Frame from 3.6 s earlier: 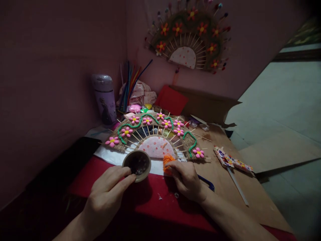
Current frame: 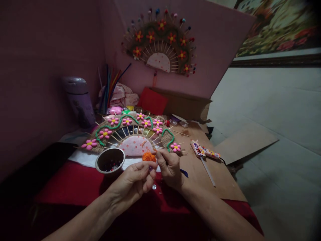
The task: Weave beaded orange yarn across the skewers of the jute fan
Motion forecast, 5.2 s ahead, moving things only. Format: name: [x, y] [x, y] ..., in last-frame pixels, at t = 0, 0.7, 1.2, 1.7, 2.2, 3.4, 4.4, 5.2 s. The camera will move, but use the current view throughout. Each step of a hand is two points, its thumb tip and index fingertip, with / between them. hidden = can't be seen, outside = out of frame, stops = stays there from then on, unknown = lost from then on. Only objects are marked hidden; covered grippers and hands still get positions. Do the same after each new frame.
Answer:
small round bowl of beads: [110, 161] [110, 161] [111, 163] [130, 169] [130, 177] hidden [137, 169] [138, 169]
purple bead: hidden hidden hidden hidden hidden hidden [112, 157] [106, 161]
left hand: [153, 168]/[155, 166] [155, 172]/[157, 185] [114, 176]/[118, 178] [125, 190]/[130, 189] [123, 203]/[131, 201] [135, 179]/[132, 189] [105, 140]/[123, 145] [107, 146]/[123, 144]
right hand: [158, 155]/[151, 155] [162, 153]/[157, 159] [160, 154]/[155, 160] [157, 157]/[152, 161] [143, 186]/[136, 182] [143, 187]/[138, 192] [146, 179]/[137, 180] [145, 181]/[137, 181]

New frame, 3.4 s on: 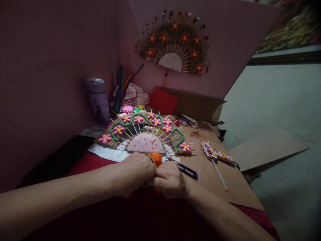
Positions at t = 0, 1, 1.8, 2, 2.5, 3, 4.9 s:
small round bowl of beads: hidden [147, 164] [148, 164] [148, 166] [147, 169] [145, 168] [176, 114]
purple bead: hidden [127, 146] [127, 152] [123, 157] hidden hidden hidden
purple bead: hidden [126, 150] [121, 153] [119, 154] hidden hidden hidden
left hand: [146, 173]/[143, 181] [121, 134]/[136, 140] [122, 139]/[136, 139] [126, 146]/[133, 145] [137, 153]/[140, 157] [142, 162]/[147, 157] [183, 93]/[181, 94]
right hand: [154, 180]/[149, 185] [157, 173]/[148, 173] [156, 174]/[148, 174] [156, 175]/[148, 176] [155, 178]/[149, 179] [155, 179]/[146, 177] [162, 154]/[159, 151]

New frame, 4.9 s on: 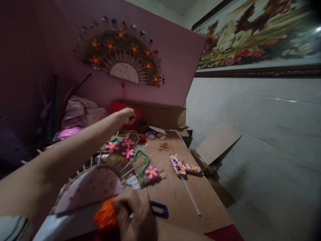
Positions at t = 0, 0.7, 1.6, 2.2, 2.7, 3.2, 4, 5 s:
orange yarn strand: [116, 204] [98, 202] hidden hidden hidden outside [114, 225] [118, 223]
left hand: [143, 108]/[142, 109] [94, 160]/[92, 172] [109, 183]/[113, 184] [104, 175]/[107, 177] [105, 174]/[109, 173] [101, 168]/[105, 164] [111, 180]/[117, 174] [118, 178]/[111, 193]
right hand: [112, 211]/[108, 205] [104, 213]/[98, 212] unknown

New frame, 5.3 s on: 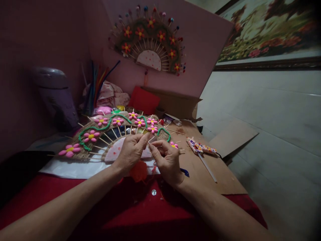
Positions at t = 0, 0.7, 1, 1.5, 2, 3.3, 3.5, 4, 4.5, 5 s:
purple bead: hidden hidden hidden [144, 135] [147, 135] [153, 144] stops
left hand: [151, 134]/[144, 149] [146, 130]/[146, 132] [145, 132]/[148, 131] [146, 133]/[148, 133] [148, 134]/[148, 133] [154, 141]/[155, 142] [153, 142]/[155, 140] [154, 146]/[152, 142] stops
right hand: [150, 147]/[150, 149] [156, 145]/[156, 147] [158, 163]/[155, 165] unknown

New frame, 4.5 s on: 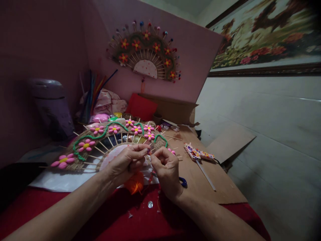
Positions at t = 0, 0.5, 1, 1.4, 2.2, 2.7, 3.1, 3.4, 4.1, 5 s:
left hand: [151, 153]/[149, 150] [150, 154]/[149, 150] [151, 150]/[150, 152] [153, 150]/[154, 151] [148, 146]/[148, 148] [148, 146]/[149, 149] [148, 150]/[152, 151] [148, 149]/[152, 154] [150, 149]/[149, 154] [152, 151]/[146, 156]

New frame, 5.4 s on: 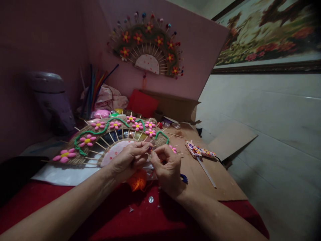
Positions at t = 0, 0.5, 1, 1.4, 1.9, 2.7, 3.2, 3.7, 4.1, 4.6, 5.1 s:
orange yarn strand: [152, 167] [152, 167] [152, 167] [152, 168] [152, 168] [151, 168] [151, 168] [151, 168] [152, 168] [152, 168] [155, 161]
right hand: [151, 153]/[153, 158] [151, 152]/[153, 157] [151, 152]/[152, 156] [151, 152]/[152, 154] [151, 153]/[152, 155] [151, 152]/[152, 154] [151, 151]/[152, 154] [152, 151]/[152, 154] [151, 151]/[151, 153] [151, 151]/[151, 153] [150, 153]/[152, 149]

